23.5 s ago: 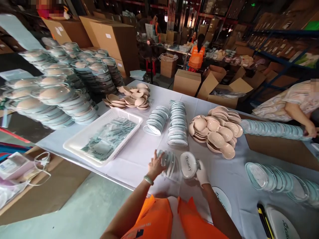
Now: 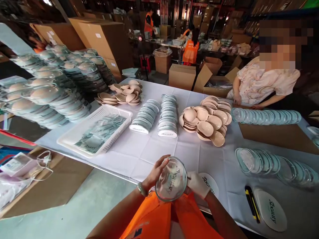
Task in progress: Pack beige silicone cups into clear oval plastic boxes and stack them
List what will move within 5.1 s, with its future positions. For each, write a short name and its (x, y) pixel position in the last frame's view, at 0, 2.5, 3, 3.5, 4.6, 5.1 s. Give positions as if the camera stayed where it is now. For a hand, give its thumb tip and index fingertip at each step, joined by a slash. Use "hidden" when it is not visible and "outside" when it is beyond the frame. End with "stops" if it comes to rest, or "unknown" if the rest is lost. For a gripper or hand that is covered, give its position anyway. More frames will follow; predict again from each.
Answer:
stack of clear oval plastic boxes: (171, 179) (176, 168) (173, 154) hidden (182, 166) (185, 166)
white oval logo card: hidden hidden hidden (204, 174) (177, 167) (180, 168)
left hand: (169, 158)/(171, 157) (160, 154)/(163, 151) (153, 143)/(160, 146) unknown
right hand: (178, 174)/(185, 184) (180, 174)/(179, 168) unknown

